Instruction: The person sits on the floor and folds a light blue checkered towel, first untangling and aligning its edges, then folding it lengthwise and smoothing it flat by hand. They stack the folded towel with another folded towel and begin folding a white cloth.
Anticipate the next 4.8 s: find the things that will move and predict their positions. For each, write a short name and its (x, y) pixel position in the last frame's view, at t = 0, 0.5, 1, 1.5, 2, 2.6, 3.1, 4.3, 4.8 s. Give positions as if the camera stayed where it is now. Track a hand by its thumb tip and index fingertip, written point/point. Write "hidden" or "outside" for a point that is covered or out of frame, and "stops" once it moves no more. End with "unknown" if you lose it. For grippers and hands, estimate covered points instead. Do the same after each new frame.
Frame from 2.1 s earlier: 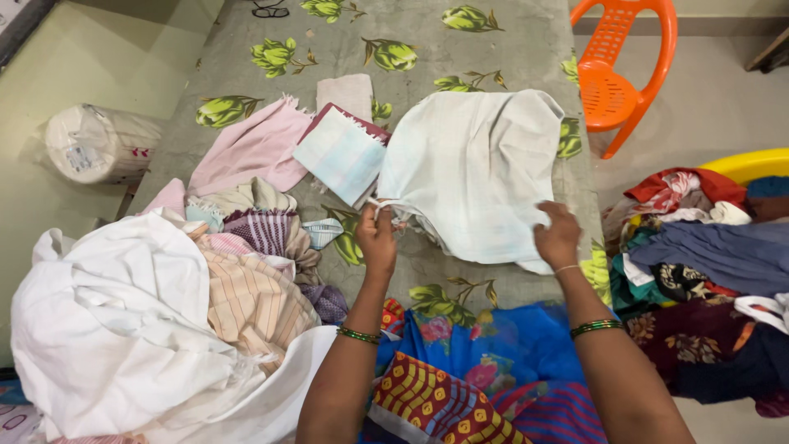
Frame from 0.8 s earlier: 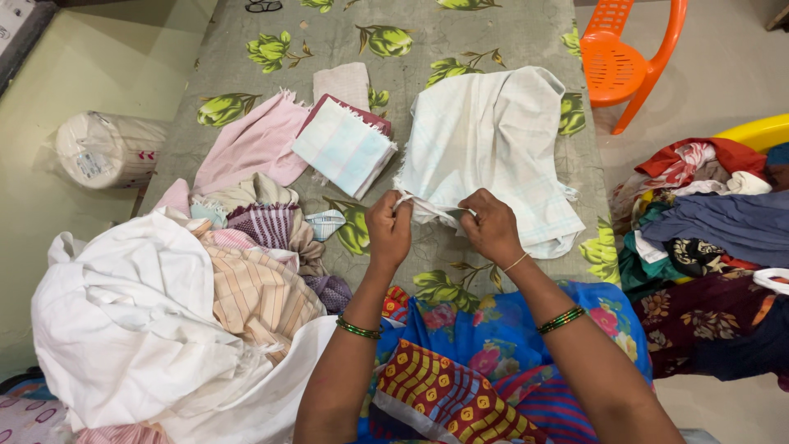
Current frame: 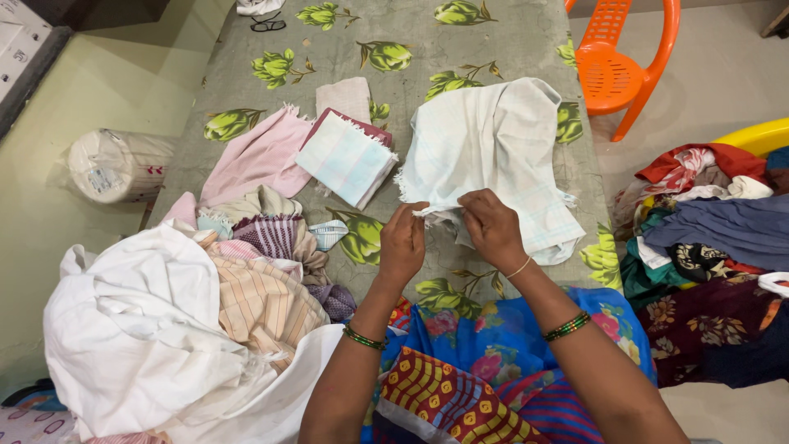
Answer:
left hand: (420, 218)/(427, 206) (423, 217)/(433, 202) (428, 209)/(434, 203) (434, 207)/(440, 200) (431, 214)/(439, 202) (421, 208)/(428, 198) (430, 217)/(438, 206) (414, 205)/(418, 196) (404, 203)/(407, 193)
right hand: (466, 213)/(460, 203) (448, 212)/(450, 199) (460, 204)/(455, 197) (453, 207)/(451, 201) (478, 204)/(474, 195) (493, 200)/(488, 194) (442, 229)/(446, 211) (463, 224)/(465, 225) (467, 221)/(473, 221)

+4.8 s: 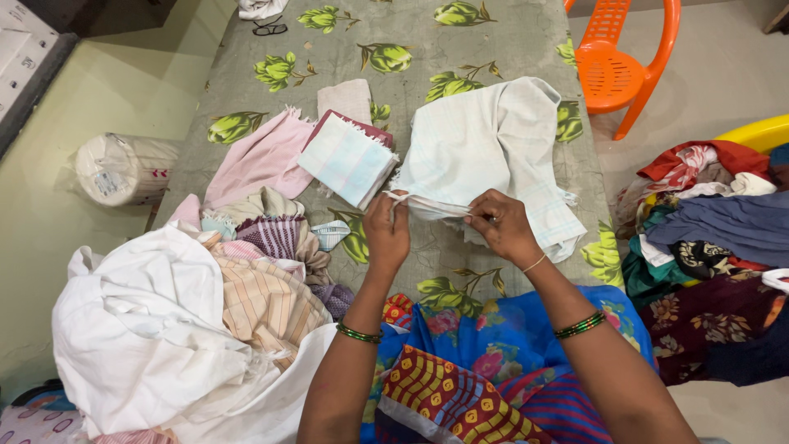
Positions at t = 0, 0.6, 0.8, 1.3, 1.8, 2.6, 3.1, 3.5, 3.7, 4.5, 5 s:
light blue checkered towel: (488, 157) (483, 159) (480, 160) (476, 170) (476, 170) (473, 167) (478, 160) (486, 158) stops
left hand: (402, 202)/(405, 193) (394, 202)/(402, 197) (388, 204)/(394, 198) (370, 212)/(372, 206) (422, 238)/(424, 218) (386, 228)/(393, 224) (437, 231)/(439, 219) (437, 207)/(439, 201) (441, 206)/(441, 200) (432, 202)/(432, 198) (433, 202)/(433, 197)
right hand: (466, 220)/(471, 220) (459, 221)/(468, 221) (455, 223)/(461, 222) (438, 256)/(438, 254) (435, 242)/(438, 240) (437, 235)/(440, 233) (442, 225)/(441, 222) (475, 229)/(480, 219) (486, 231)/(486, 224) (488, 219)/(488, 211) (489, 226)/(486, 216)

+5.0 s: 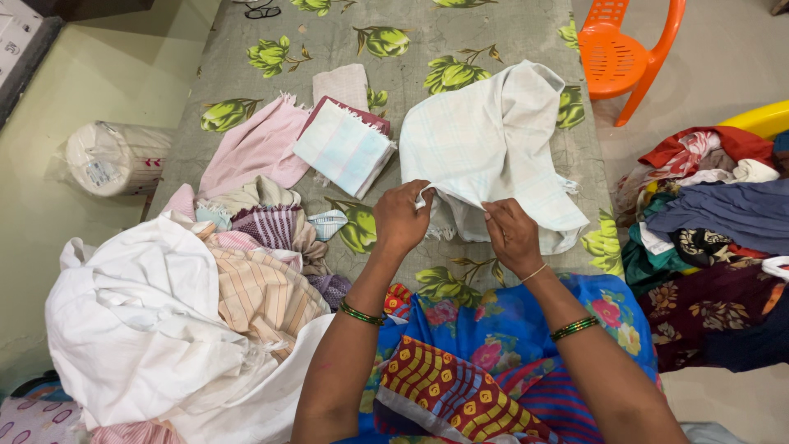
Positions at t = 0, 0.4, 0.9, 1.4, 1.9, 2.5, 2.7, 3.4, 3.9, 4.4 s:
light blue checkered towel: (491, 148) (491, 148) (490, 148) (492, 145) (492, 149) (488, 155) (484, 154) (469, 164) (470, 160) (481, 154)
left hand: (430, 191)/(430, 186) (431, 194)/(431, 188) (430, 194)/(431, 189) (435, 196)/(436, 190) (447, 211)/(447, 198) (412, 204)/(413, 192) (406, 203)/(403, 199) (363, 208)/(354, 192) (434, 243)/(439, 209) (445, 207)/(444, 208)
right hand: (487, 215)/(485, 205) (482, 211)/(489, 202) (482, 210)/(478, 198) (490, 201)/(487, 201) (479, 215)/(475, 205) (479, 214)/(479, 211) (479, 215)/(481, 219) (449, 243)/(445, 237) (439, 233)/(436, 228) (477, 221)/(471, 213)

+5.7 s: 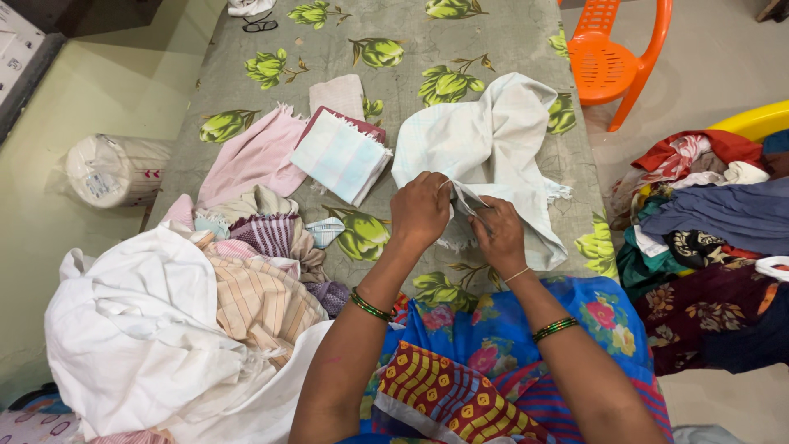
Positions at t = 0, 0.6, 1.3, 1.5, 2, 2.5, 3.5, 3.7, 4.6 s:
light blue checkered towel: (483, 152) (474, 158) (463, 164) (463, 164) (462, 164) (468, 165) (462, 174) (450, 174) (459, 181)
left hand: (447, 183)/(445, 186) (407, 190)/(406, 194) (398, 210)/(392, 184) (434, 235)/(439, 198) (441, 213)/(439, 212) (438, 193)/(434, 194) (399, 187)/(397, 184) (358, 194)/(356, 193) (375, 217)/(372, 216)
right hand: (472, 219)/(476, 213) (470, 221)/(478, 224) (453, 221)/(452, 221) (448, 222)/(445, 221) (461, 230)/(460, 212) (463, 236)/(478, 223) (487, 239)/(490, 231) (507, 231)/(508, 227) (557, 215)/(545, 196)

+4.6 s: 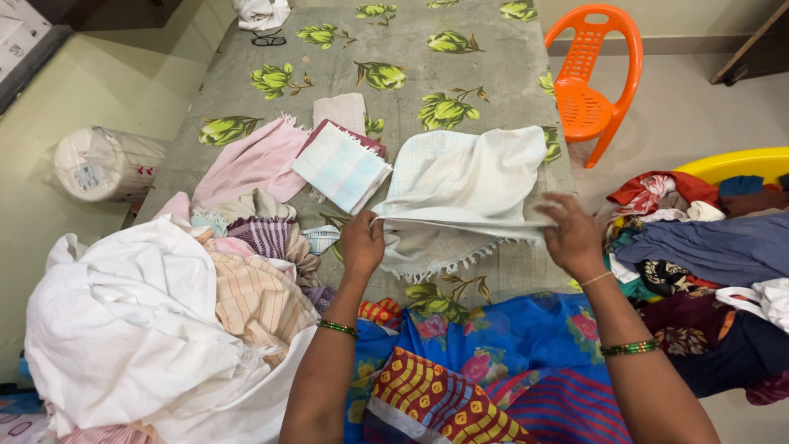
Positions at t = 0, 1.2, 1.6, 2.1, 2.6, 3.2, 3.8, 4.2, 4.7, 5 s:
light blue checkered towel: (462, 191) (468, 189) (459, 131) (475, 120) (454, 170) (448, 171) (458, 135) (452, 201) (450, 201) (465, 157)
left hand: (379, 220)/(376, 219) (406, 221)/(403, 217) (416, 225)/(411, 209) (398, 121)/(397, 103) (416, 254)/(417, 257) (414, 254)/(414, 256) (408, 188)/(408, 181) (409, 272)/(405, 268) (401, 268)/(396, 265) (397, 147)/(391, 143)
right hand: (551, 228)/(541, 210) (509, 208)/(501, 191) (524, 222)/(528, 222) (563, 120)/(562, 96) (552, 243)/(551, 245) (569, 250)/(567, 251) (590, 187)/(591, 185) (555, 282)/(559, 277) (537, 264)/(540, 267) (548, 141)/(551, 140)

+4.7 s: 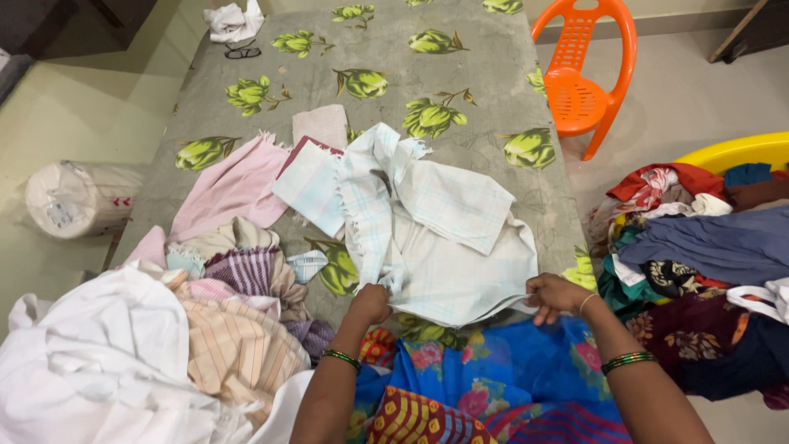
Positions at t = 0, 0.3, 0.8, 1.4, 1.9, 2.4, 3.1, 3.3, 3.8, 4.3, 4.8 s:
light blue checkered towel: (434, 232) (444, 189) (456, 160) (450, 199) (454, 209) (452, 203) (437, 202) (432, 202) (429, 209) (424, 207) (422, 210)
left hand: (387, 305)/(382, 302) (371, 182)/(365, 179) (400, 243)/(398, 238) (406, 288)/(405, 290) (432, 306)/(430, 305) (443, 295)/(440, 287) (430, 247)/(428, 234) (443, 254)/(435, 236) (430, 287)/(434, 283) (444, 300)/(442, 274) (426, 297)/(424, 293)
right hand: (530, 298)/(533, 301) (532, 168)/(534, 167) (571, 227)/(574, 215) (588, 264)/(583, 264) (594, 266)/(596, 261) (552, 253)/(549, 250) (443, 288)/(441, 268) (444, 288)/(442, 270) (457, 290)/(455, 283) (457, 291)/(460, 284) (452, 296)/(455, 289)

